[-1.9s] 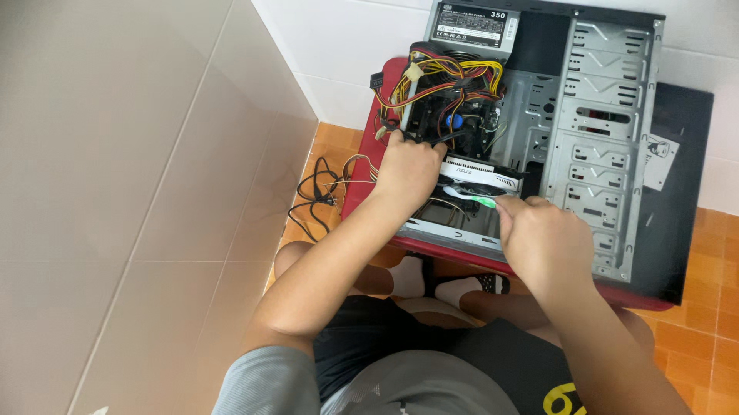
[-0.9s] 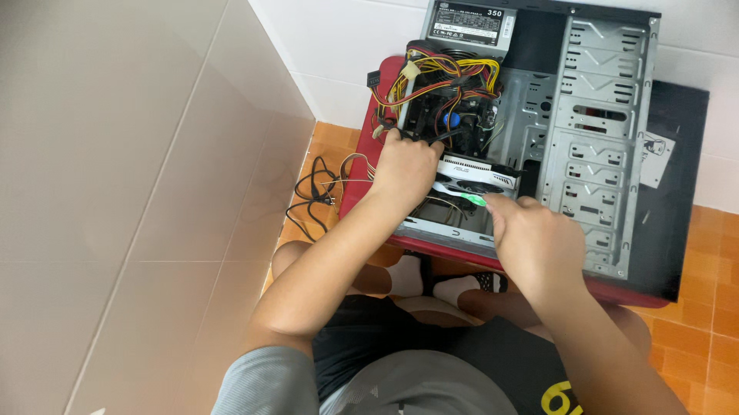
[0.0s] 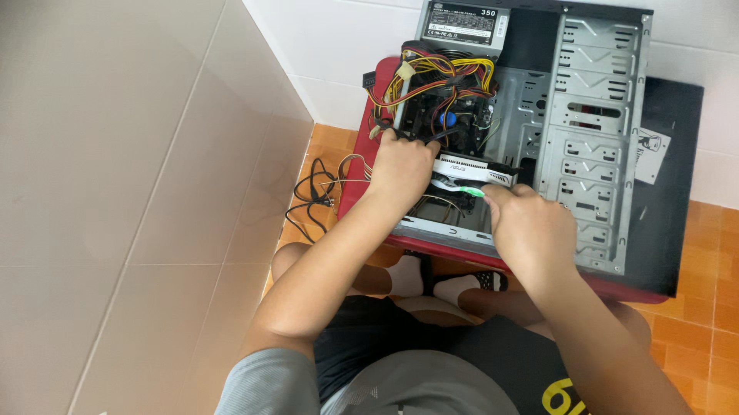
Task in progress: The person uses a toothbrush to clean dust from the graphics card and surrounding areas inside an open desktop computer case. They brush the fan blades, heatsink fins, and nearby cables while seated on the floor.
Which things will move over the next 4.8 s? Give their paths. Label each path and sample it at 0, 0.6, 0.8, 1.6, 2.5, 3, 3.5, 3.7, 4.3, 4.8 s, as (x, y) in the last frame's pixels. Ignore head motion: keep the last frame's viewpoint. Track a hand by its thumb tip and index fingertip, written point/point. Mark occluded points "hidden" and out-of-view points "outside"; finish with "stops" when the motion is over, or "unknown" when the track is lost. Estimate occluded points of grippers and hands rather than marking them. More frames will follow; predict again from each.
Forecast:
green and white toothbrush: (480, 194) (486, 200) (483, 194) (486, 193) (551, 209) (543, 197) (532, 192) (529, 189) (526, 196) (525, 201)
left hand: (420, 156)/(432, 154) (422, 156)/(433, 154) (421, 156)/(433, 154) (422, 156)/(431, 157) (452, 187)/(469, 163) (474, 184)/(488, 164) stops
right hand: (492, 200)/(485, 202) (496, 206)/(506, 213) (494, 203)/(495, 204) (498, 199)/(493, 199) (562, 212)/(558, 202) (552, 193)/(544, 193) (535, 185)/(534, 189) (534, 182)/(533, 185) (530, 200)/(531, 198) (529, 208)/(525, 205)

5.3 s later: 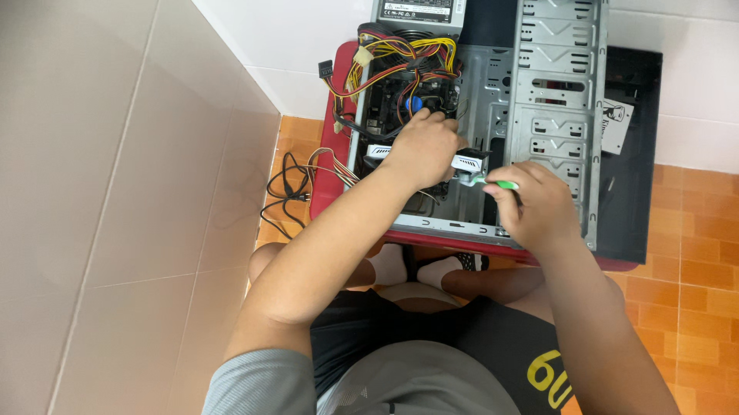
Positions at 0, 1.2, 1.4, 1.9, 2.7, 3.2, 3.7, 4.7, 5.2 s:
green and white toothbrush: (488, 181) (492, 182) (489, 181) (502, 182) (504, 184) (495, 183) (493, 182) (487, 183) (490, 190)
right hand: (491, 181)/(488, 182) (495, 184)/(493, 183) (488, 178)/(490, 182) (505, 183)/(504, 182) (507, 191)/(504, 187) (498, 188)/(497, 184) (494, 187)/(492, 182) (495, 178)/(499, 184) (501, 179)/(509, 204)

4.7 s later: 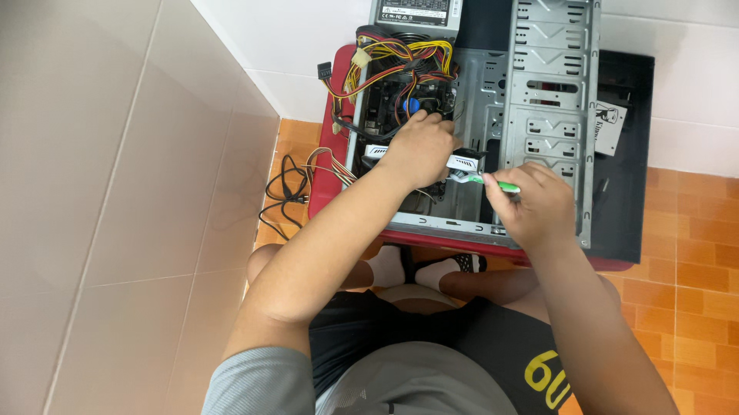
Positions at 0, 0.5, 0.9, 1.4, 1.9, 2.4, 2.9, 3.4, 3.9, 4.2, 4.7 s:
green and white toothbrush: (483, 181) (485, 188) (492, 186) (488, 182) (487, 186) (490, 187) (492, 187) (487, 187) (490, 187) (486, 187) (492, 195)
right hand: (490, 176)/(494, 182) (497, 177)/(505, 202) (502, 177)/(508, 194) (496, 177)/(503, 192) (495, 181)/(503, 196) (500, 181)/(510, 201) (504, 180)/(511, 201) (495, 183)/(500, 198) (497, 183)/(505, 200) (496, 185)/(503, 200) (504, 191)/(511, 208)

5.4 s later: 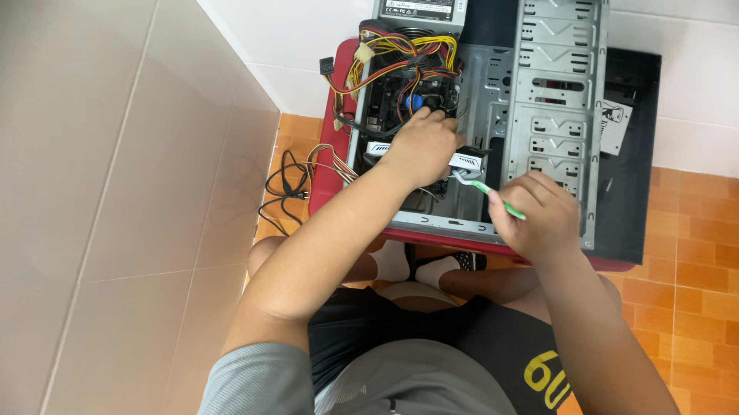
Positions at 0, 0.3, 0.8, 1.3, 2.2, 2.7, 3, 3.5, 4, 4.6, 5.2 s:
right hand: (494, 190)/(503, 205) (500, 191)/(510, 209) (507, 182)/(513, 203) (500, 191)/(506, 206) (504, 193)/(510, 209) (499, 201)/(507, 214) (499, 196)/(508, 208) (497, 187)/(501, 201) (503, 184)/(509, 201) (516, 185)/(516, 200) (501, 182)/(507, 195)

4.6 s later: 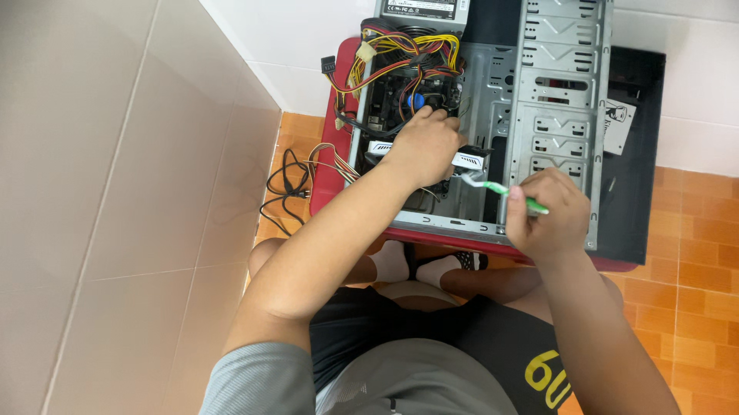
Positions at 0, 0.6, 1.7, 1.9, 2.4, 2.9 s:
right hand: (518, 185)/(518, 200) (503, 182)/(509, 195) (510, 176)/(514, 192) (502, 187)/(506, 204) (517, 190)/(519, 205) (505, 181)/(511, 194)

